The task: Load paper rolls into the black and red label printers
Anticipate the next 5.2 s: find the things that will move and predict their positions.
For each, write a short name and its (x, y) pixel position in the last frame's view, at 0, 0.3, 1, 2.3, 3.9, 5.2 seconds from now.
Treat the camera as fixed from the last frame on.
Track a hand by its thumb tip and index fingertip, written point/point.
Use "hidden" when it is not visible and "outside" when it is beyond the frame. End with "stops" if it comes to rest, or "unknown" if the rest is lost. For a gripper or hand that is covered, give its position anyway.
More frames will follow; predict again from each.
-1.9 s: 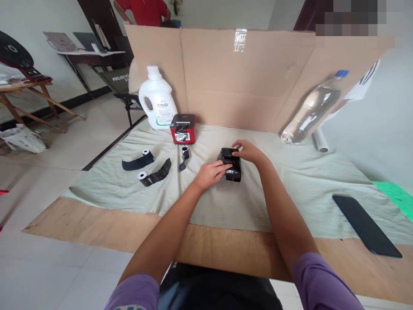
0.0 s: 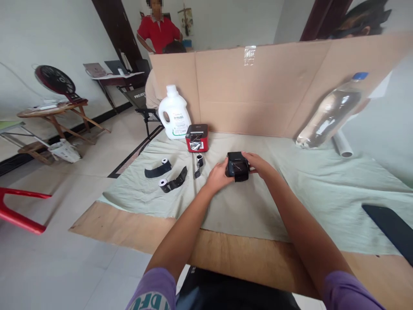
black label printer: (237, 166) (248, 161) (315, 159) stops
red label printer: (197, 139) (197, 139) (197, 139) (201, 131) (250, 167) (247, 167)
left hand: (236, 178)/(230, 156) (247, 173)/(242, 151) (310, 170)/(304, 152) (191, 132)/(191, 127) (234, 166)/(237, 165) (231, 165)/(236, 164)
right hand: (240, 151)/(237, 157) (256, 147)/(250, 152) (334, 148)/(318, 152) (199, 138)/(208, 123) unknown

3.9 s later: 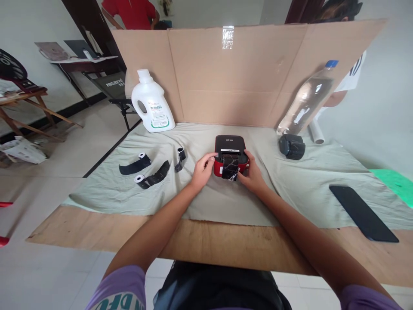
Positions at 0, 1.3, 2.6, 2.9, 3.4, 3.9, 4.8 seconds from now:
glossy black paper roll: hidden (229, 156) (155, 148) (155, 141) (157, 147) (164, 150) (165, 147)

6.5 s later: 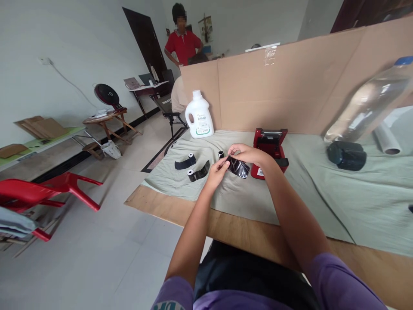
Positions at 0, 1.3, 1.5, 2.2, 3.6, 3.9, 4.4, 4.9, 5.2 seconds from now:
glossy black paper roll: (232, 163) (221, 162) (221, 162) (190, 157) (183, 165) stops
left hand: (231, 163)/(231, 157) (231, 164)/(222, 160) (230, 163)/(221, 161) (197, 156)/(190, 152) (189, 170)/(184, 165) (188, 169)/(183, 165) (187, 167)/(185, 161) stops
right hand: (231, 160)/(229, 157) (227, 163)/(227, 162) (227, 163)/(228, 162) (225, 153)/(231, 149) (222, 155)/(222, 154) (226, 153)/(227, 152) (225, 159)/(220, 150) (220, 159)/(220, 157) (220, 150)/(219, 150)

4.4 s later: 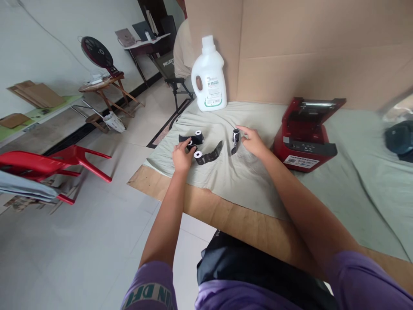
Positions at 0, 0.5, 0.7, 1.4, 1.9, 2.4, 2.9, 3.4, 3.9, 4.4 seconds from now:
red label printer: (305, 139) (305, 139) (305, 139) (305, 139) (305, 139) (312, 140) (310, 143) (311, 143) (314, 140) (312, 139)
small black paper roll: (236, 136) (236, 134) (237, 124) (313, 128) (298, 132) hidden hidden hidden hidden hidden
left hand: (194, 147)/(192, 139) (194, 145)/(191, 139) (195, 144)/(191, 139) (181, 142)/(184, 138) (284, 142)/(284, 136) (307, 157)/(318, 150) (309, 157)/(320, 154) (297, 139)/(303, 121) (297, 140)/(301, 128) (291, 138)/(292, 138)
right hand: (241, 138)/(236, 127) (234, 138)/(235, 136) (238, 126)/(236, 126) (309, 133)/(309, 132) (298, 134)/(293, 132) (342, 100)/(338, 103) (331, 136)/(332, 119) (328, 141)/(326, 123) (339, 134)/(328, 123) (330, 139)/(328, 122)

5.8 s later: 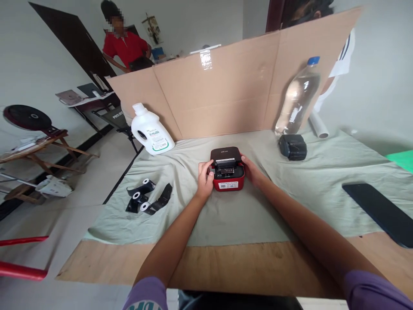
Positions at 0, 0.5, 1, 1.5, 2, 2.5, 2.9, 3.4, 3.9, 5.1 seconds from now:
black label printer: (292, 147) (292, 147) (292, 147) (292, 147) (292, 147) (291, 146) (292, 147) (252, 162) (231, 171) (233, 172)
red label printer: (227, 169) (228, 168) (228, 168) (179, 150) (167, 154) stops
left hand: (212, 171)/(213, 161) (214, 171)/(216, 169) (213, 170)/(213, 161) (168, 151)/(170, 143) (153, 153)/(156, 150) (229, 197)/(235, 191) (251, 227)/(256, 207) (250, 227)/(255, 208) (249, 226)/(253, 210) (222, 172)/(221, 169)
right hand: (241, 157)/(233, 152) (239, 164)/(233, 151) (241, 165)/(237, 156) (176, 165)/(180, 140) (165, 161)/(167, 147) (272, 159)/(274, 151) (282, 148)/(299, 139) (243, 168)/(261, 151) (222, 175)/(239, 158) (241, 168)/(237, 162)

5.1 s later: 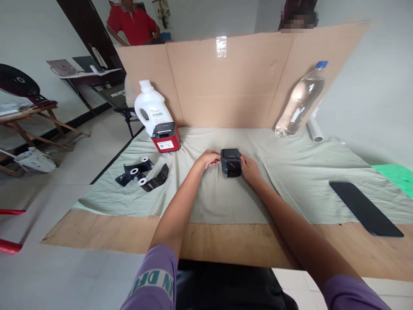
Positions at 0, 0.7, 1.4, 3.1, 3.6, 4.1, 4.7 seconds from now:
black paper roll: hidden hidden (232, 163) hidden (156, 156) (155, 159) (157, 164)
left hand: (222, 159)/(222, 157) (221, 154)/(222, 154) (219, 151)/(223, 145) unknown

